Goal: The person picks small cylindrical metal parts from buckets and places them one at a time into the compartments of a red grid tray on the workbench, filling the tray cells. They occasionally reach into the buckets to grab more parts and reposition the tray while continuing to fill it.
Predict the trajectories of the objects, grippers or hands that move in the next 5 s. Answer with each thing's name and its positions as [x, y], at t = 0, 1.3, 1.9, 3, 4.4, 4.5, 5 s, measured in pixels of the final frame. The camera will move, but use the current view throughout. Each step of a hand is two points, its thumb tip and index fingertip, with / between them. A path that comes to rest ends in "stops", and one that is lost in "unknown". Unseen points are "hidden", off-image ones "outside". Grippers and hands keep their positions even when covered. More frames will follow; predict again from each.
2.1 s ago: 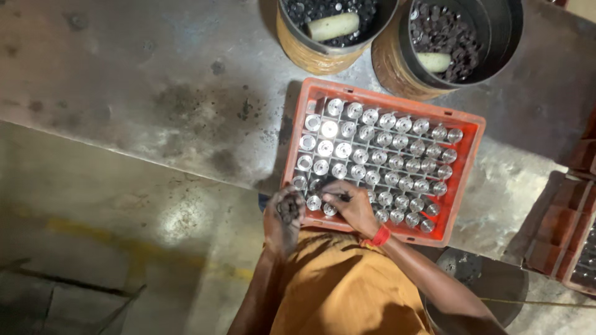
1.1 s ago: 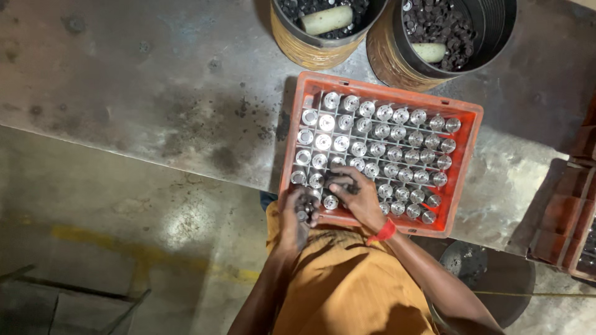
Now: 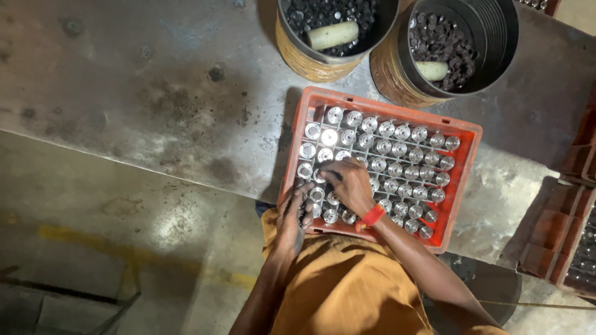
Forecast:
handful of small dark metal discs: [304, 210] [301, 197] [306, 189] [297, 204] [309, 210] [307, 213] [294, 216]
left hand: [301, 192]/[310, 187] [297, 180]/[306, 178] [317, 181]/[317, 182] [305, 193]/[308, 193] [313, 202]/[313, 192] [309, 198]/[310, 192] [298, 201]/[302, 200]
right hand: [322, 175]/[324, 170] [332, 151]/[333, 147] [322, 183]/[317, 174] [327, 210]/[327, 201] [324, 206]/[320, 200] [329, 198]/[327, 192] [345, 162]/[343, 159]

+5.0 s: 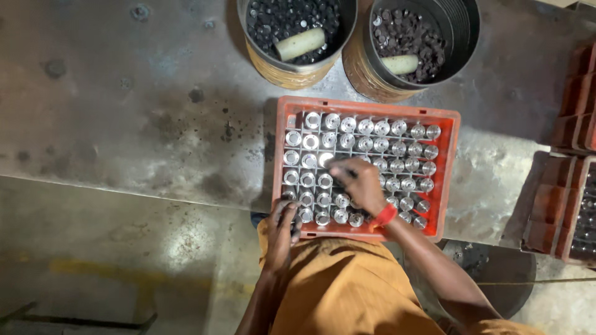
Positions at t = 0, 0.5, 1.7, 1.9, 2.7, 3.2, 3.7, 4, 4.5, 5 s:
handful of small dark metal discs: [292, 222] [277, 217] [317, 188] [313, 191] [314, 198] [301, 193] [311, 180] [307, 185] [304, 189] [315, 196]
left hand: [293, 207]/[298, 206] [272, 200]/[280, 200] [308, 174]/[326, 171] [308, 178]/[323, 175] [314, 179]/[318, 176] [294, 174]/[301, 178] [313, 169]/[312, 165] [306, 169]/[312, 169] [301, 174]/[306, 174] [316, 185]/[314, 173]
right hand: [334, 163]/[332, 160] [371, 39]/[384, 16] [312, 172]/[310, 170] [310, 190]/[309, 184] [324, 181]/[319, 171] [328, 140]/[329, 135] [321, 174]/[315, 163] [325, 154]/[324, 146] [335, 126]/[337, 121] [324, 180]/[318, 174]

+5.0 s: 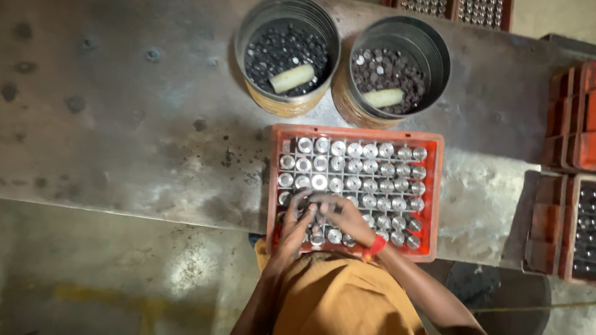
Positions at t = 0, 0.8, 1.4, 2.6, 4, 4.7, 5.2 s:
handful of small dark metal discs: [312, 218] [307, 239] [298, 240] [317, 225] [306, 222] [305, 225] [290, 235]
left hand: [313, 207]/[311, 195] [310, 226]/[316, 218] [296, 218]/[303, 220] [319, 212]/[325, 204] [305, 202]/[314, 195] [303, 212]/[309, 213] [288, 217]/[293, 219]
right hand: [320, 201]/[315, 196] [329, 238]/[331, 229] [329, 222]/[332, 217] [326, 217]/[322, 211] [335, 164]/[334, 159] [338, 143]/[341, 141] [347, 218]/[329, 210]

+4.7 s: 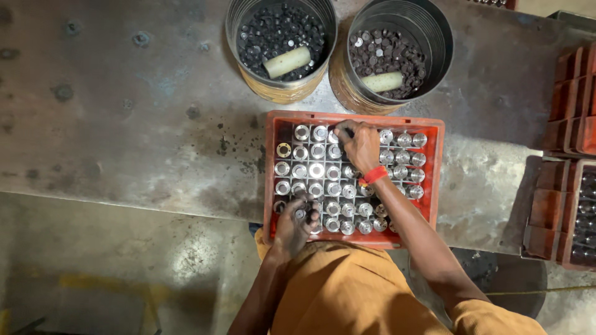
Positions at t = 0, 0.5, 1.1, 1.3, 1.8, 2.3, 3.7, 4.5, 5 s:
handful of small dark metal discs: [304, 213] [288, 223] [296, 227] [301, 226] [331, 222] [313, 223] [308, 217] [313, 212] [305, 220]
left hand: [301, 200]/[308, 201] [286, 206]/[291, 208] [295, 207]/[302, 208] [303, 207]/[310, 209] [340, 215]/[343, 205] [315, 209]/[320, 203] [305, 200]/[309, 197] [323, 204]/[327, 201] [306, 204]/[311, 203]
right hand: [336, 130]/[339, 128] [345, 206]/[327, 198] [354, 221]/[353, 213] [352, 233]/[350, 228] [345, 223]/[342, 213] [346, 209]/[349, 205] [348, 191]/[350, 188] [346, 172]/[347, 168] [378, 57]/[383, 49]

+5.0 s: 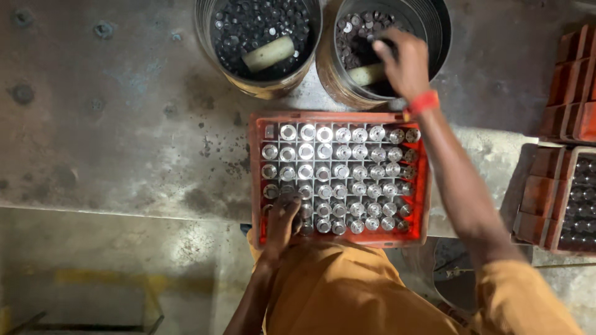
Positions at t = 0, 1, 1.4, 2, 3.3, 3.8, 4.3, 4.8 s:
handful of small dark metal discs: [297, 216] [287, 216] [318, 198] [306, 203] [308, 200] [317, 214] [323, 220] [323, 217]
left hand: [298, 200]/[303, 199] [284, 200]/[290, 198] [308, 183]/[325, 179] [305, 188]/[308, 185] [308, 185]/[315, 172] [317, 196]/[327, 195] [332, 206]/[333, 217] [325, 203]/[332, 204]
right hand: [369, 44]/[374, 35] outside/[401, 6] [320, 167]/[318, 172] [352, 151]/[356, 143] [343, 139]/[343, 133] [357, 214]/[358, 206] [353, 221]/[354, 210] [380, 218]/[381, 213]

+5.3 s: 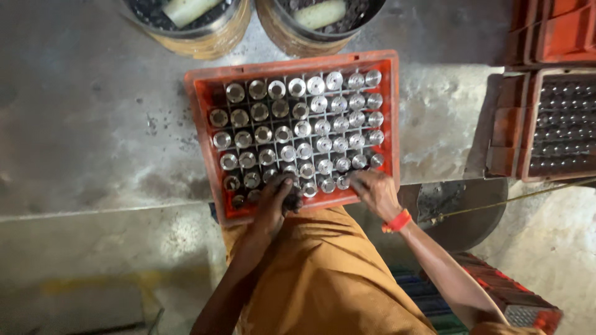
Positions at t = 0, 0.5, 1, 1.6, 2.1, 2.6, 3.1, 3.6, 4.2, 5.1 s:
handful of small dark metal discs: [292, 198] [301, 204] [302, 197] [310, 181] [338, 174] [327, 178] [302, 180] [287, 197] [282, 196] [309, 174]
left hand: [289, 182]/[295, 180] [301, 187]/[311, 183] [300, 187]/[314, 180] [293, 162]/[320, 159] [321, 156]/[339, 151] [306, 165]/[322, 155] [284, 177]/[300, 167] [290, 200]/[285, 188] [286, 203]/[274, 184] [297, 157]/[308, 159]
right hand: [352, 183]/[350, 178] [342, 190]/[344, 182] [367, 190]/[371, 180] [365, 171]/[367, 161] [373, 178]/[372, 168] [380, 176]/[369, 168] [376, 53]/[375, 47] outside outside [318, 153]/[315, 149]

